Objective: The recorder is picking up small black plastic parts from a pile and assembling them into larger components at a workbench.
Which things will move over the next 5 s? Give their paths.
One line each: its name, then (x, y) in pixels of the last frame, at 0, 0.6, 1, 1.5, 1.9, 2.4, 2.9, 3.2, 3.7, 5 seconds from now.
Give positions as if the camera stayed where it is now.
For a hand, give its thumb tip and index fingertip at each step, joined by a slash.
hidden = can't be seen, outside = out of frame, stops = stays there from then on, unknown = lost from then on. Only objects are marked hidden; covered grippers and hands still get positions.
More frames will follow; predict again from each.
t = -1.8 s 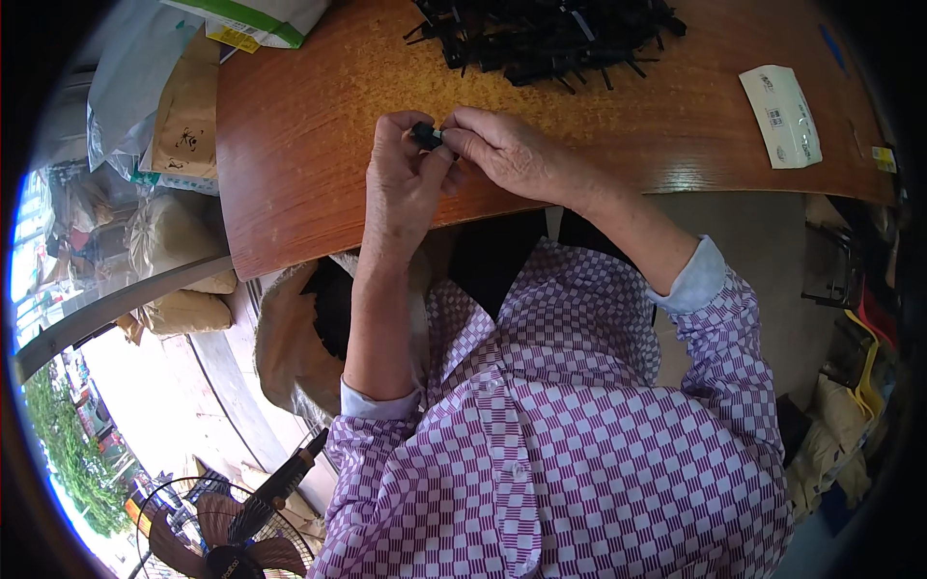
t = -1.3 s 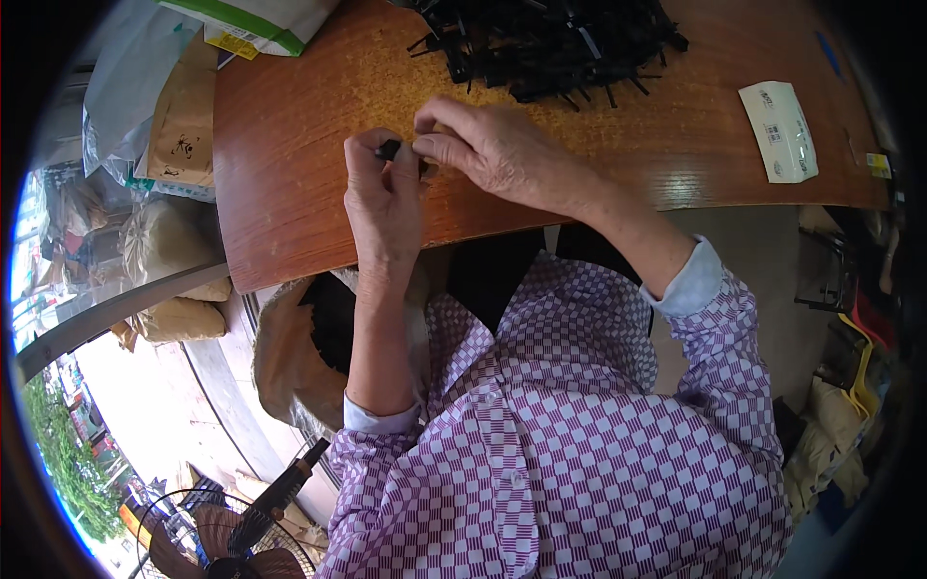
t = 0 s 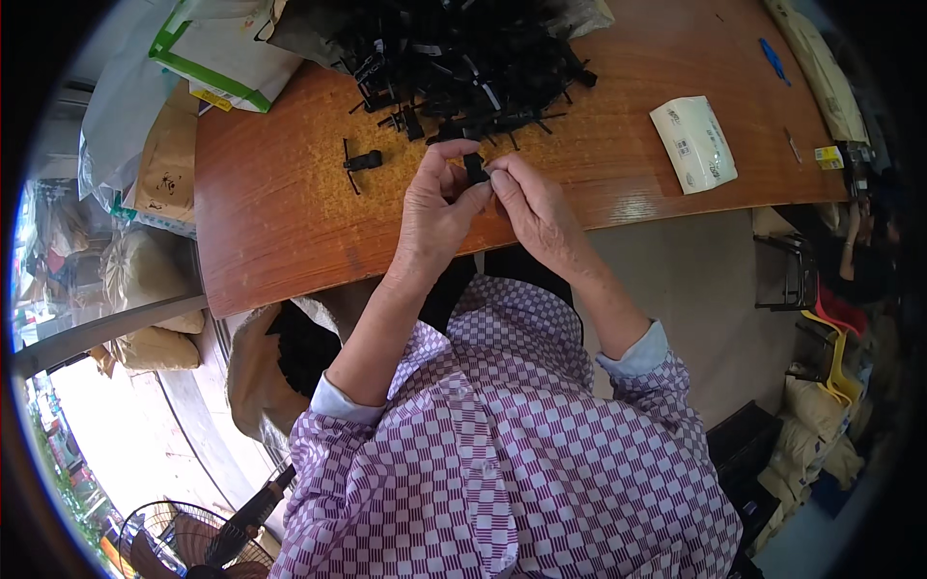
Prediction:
slim metal trimming blade: (487, 169) (469, 176) (450, 150) (488, 149) (491, 158) (433, 174) (372, 164) (381, 159) hidden (434, 208)
black plastic housing: (474, 166) (455, 174) (435, 151) (456, 173) (456, 178) (428, 173) (299, 302) hidden hidden hidden
black plastic housing: (365, 161) (365, 161) (365, 161) (365, 161) (365, 161) (365, 161) (363, 164) (367, 163) (397, 229) (423, 211)
left hand: (487, 185)/(474, 150) (467, 185)/(461, 158) (451, 162)/(439, 136) (447, 172)/(462, 140) (465, 188)/(466, 149) (429, 187)/(428, 149) (304, 317)/(298, 289) (323, 352)/(323, 340) (351, 237)/(382, 213) (432, 220)/(432, 187)
right hand: (502, 175)/(495, 178) (474, 183)/(474, 185) (459, 163)/(453, 156) (473, 166)/(462, 164) (465, 166)/(460, 163) (435, 176)/(424, 174) (377, 181)/(382, 160) (394, 166)/(391, 149) (427, 224)/(406, 201) (436, 210)/(428, 198)

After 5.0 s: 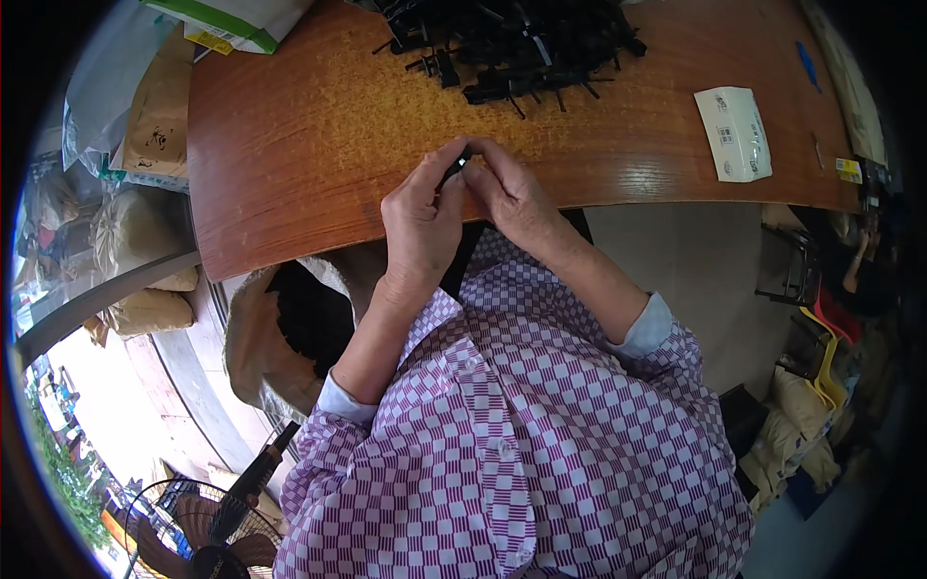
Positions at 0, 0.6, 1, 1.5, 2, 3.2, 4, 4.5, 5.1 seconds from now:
slim metal trimming blade: (462, 164) (509, 148) (512, 142) (480, 155) (448, 167) (443, 92) (455, 130) (463, 155) (502, 152)
black plastic housing: (455, 166) (434, 140) (468, 156) (450, 165) (433, 165) (389, 170) (437, 179) (435, 189) (438, 188)
black plastic housing: (487, 93) (487, 93) (487, 93) (487, 93) (487, 93) (432, 95) (480, 156) (458, 155) (442, 142)
left hand: (459, 176)/(462, 140) (424, 142)/(427, 118) (450, 154)/(459, 129) (464, 183)/(457, 146) (447, 179)/(435, 153) (384, 127)/(407, 130) (473, 171)/(471, 138) (457, 171)/(459, 136) (427, 147)/(428, 120)
right hand: (465, 165)/(454, 151) (483, 155)/(473, 154) (483, 151)/(475, 149) (470, 166)/(465, 174) (453, 172)/(449, 172) (449, 104)/(458, 92) (497, 170)/(490, 135) (467, 155)/(449, 142) (483, 156)/(468, 150)

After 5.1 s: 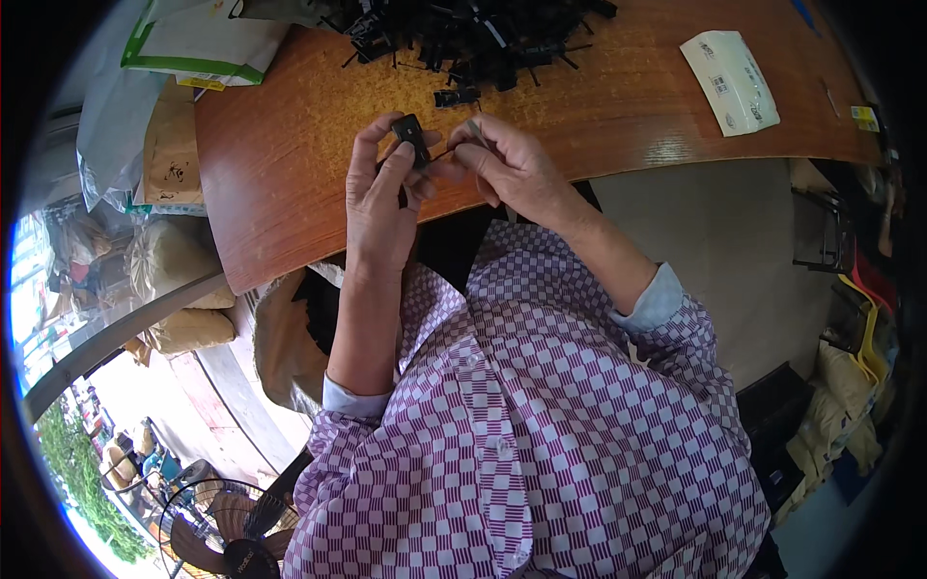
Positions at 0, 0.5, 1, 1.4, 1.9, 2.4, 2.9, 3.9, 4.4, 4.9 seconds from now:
slim metal trimming blade: (481, 139) (488, 130) (444, 166) (416, 180) (432, 121) (452, 55) (450, 101) (444, 158) (457, 145) (511, 127)
black plastic housing: (417, 184) (415, 182) (411, 197) (397, 207) hidden hidden hidden hidden hidden hidden
black plastic housing: (411, 140) (454, 158) (425, 172) (400, 185) (318, 318) hidden hidden hidden hidden hidden
black plastic housing: (456, 97) (456, 97) (456, 97) (456, 97) (448, 95) (442, 69) (431, 130) (424, 156) (434, 145) (487, 164)
left hand: (404, 147)/(402, 121) (444, 165)/(442, 128) (444, 187)/(433, 153) (418, 194)/(408, 174) (325, 316)/(316, 305) (413, 196)/(403, 181) (335, 291)/(292, 258) (450, 171)/(441, 140) (448, 154)/(439, 129) (467, 158)/(484, 122)
right hand: (461, 147)/(448, 143) (471, 146)/(460, 150) (444, 175)/(442, 181) (419, 189)/(417, 190) (459, 107)/(470, 91) (438, 78)/(443, 60) (432, 114)/(440, 130) (451, 162)/(459, 169) (462, 146)/(461, 150) (495, 147)/(482, 139)

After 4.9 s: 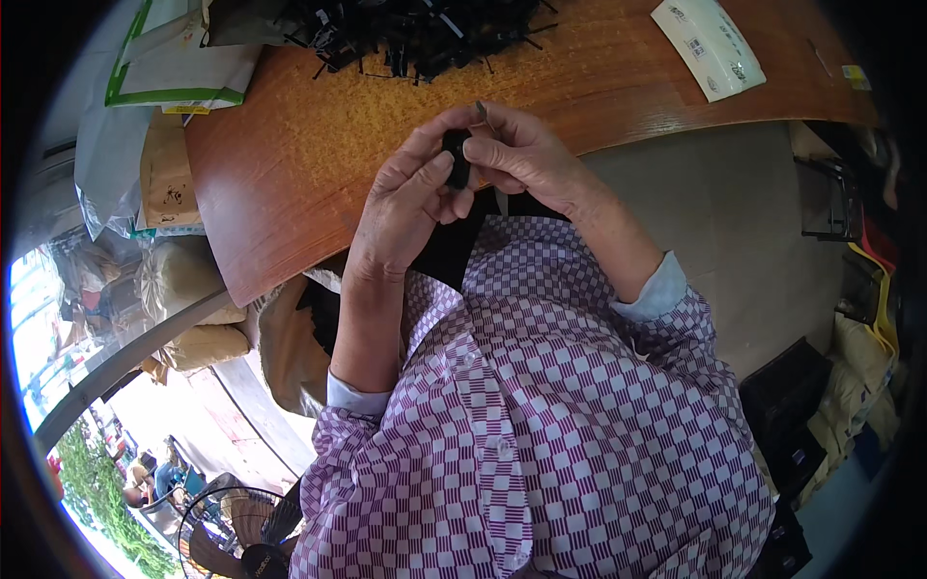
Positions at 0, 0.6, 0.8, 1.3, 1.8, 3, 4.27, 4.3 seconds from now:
slim metal trimming blade: (484, 116) (437, 146) (422, 151) (443, 80) (464, 20) (431, 140) (476, 109) (476, 108)
black plastic housing: (456, 156) (423, 149) (412, 148) (399, 155) (434, 191) (376, 188) (391, 202) (394, 203)
black plastic housing: hidden hidden hidden hidden hidden (421, 147) (404, 139) (410, 141)
left hand: (440, 152)/(456, 115) (431, 166)/(426, 129) (425, 165)/(419, 129) (417, 170)/(411, 135) (423, 161)/(437, 159) (428, 162)/(413, 130) (388, 145)/(387, 117) (395, 147)/(396, 117)
right hand: (468, 138)/(456, 132) (445, 139)/(429, 150) (429, 142)/(410, 146) (425, 151)/(423, 119) (454, 40)/(465, 30) (434, 136)/(423, 135) (447, 130)/(437, 124) (448, 129)/(437, 124)

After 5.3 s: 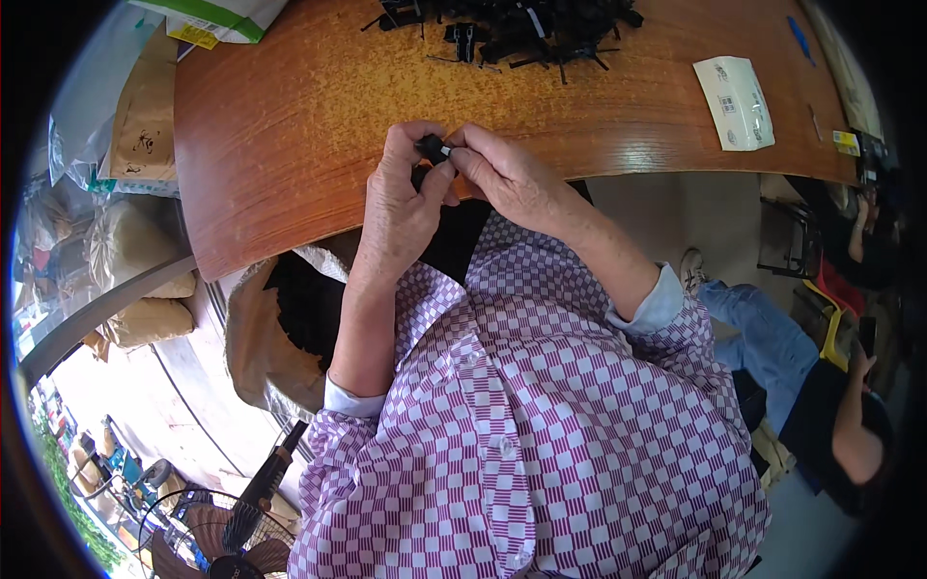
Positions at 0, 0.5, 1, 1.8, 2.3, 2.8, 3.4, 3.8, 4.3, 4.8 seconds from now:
slim metal trimming blade: (446, 151) (481, 104) (515, 62) (486, 144) (454, 144) (459, 134) (542, 131) (520, 144) (454, 148) (463, 101)
black plastic housing: (432, 148) (300, 223) hidden hidden hidden hidden hidden hidden hidden hidden
black plastic housing: (463, 41) (463, 41) (463, 41) (447, 135) (441, 143) (444, 138) (494, 156) (488, 169) (446, 143) (434, 145)
left hand: (448, 165)/(439, 133) (316, 228)/(305, 211) (274, 279)/(256, 261) (472, 151)/(459, 115) (458, 157)/(450, 129) (455, 146)/(450, 117) (494, 154)/(506, 110) (497, 190)/(507, 141) (447, 162)/(446, 119) (434, 160)/(431, 120)
right hand: (454, 154)/(447, 159) (432, 131)/(449, 107) (501, 77)/(508, 78) (496, 148)/(491, 145) (463, 153)/(469, 156) (465, 141)/(462, 145) (518, 148)/(504, 133) (491, 169)/(483, 150) (464, 145)/(440, 130) (440, 145)/(445, 130)

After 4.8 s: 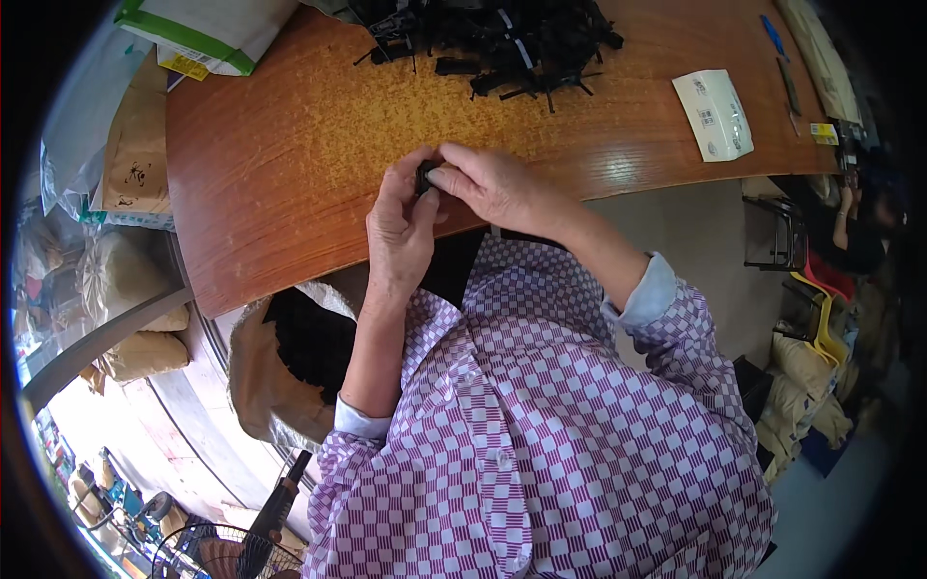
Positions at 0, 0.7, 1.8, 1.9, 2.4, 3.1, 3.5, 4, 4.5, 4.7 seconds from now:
slim metal trimming blade: (453, 133) (462, 73) (463, 164) (459, 163) (514, 143) (525, 154) (464, 171) (402, 184) (518, 48) (540, 49)
black plastic housing: (426, 177) (420, 166) hidden hidden (422, 203) hidden hidden hidden hidden hidden
black plastic housing: (456, 67) (444, 93) (455, 164) (453, 163) (446, 145) (502, 182) (457, 170) (396, 191) hidden hidden
left hand: (427, 191)/(423, 152) (453, 149)/(414, 107) (469, 179)/(459, 149) (467, 177)/(456, 148) (440, 150)/(440, 106) (509, 202)/(512, 155) (454, 191)/(451, 149) (396, 202)/(392, 164) (292, 331)/(284, 319) (269, 314)/(252, 308)
right hand: (433, 176)/(436, 161) (434, 98)/(440, 95) (470, 173)/(466, 172) (468, 172)/(464, 172) (491, 154)/(475, 148) (496, 180)/(490, 165) (483, 167)/(446, 169) (403, 186)/(393, 172) (513, 62)/(537, 65) (525, 61)/(529, 69)

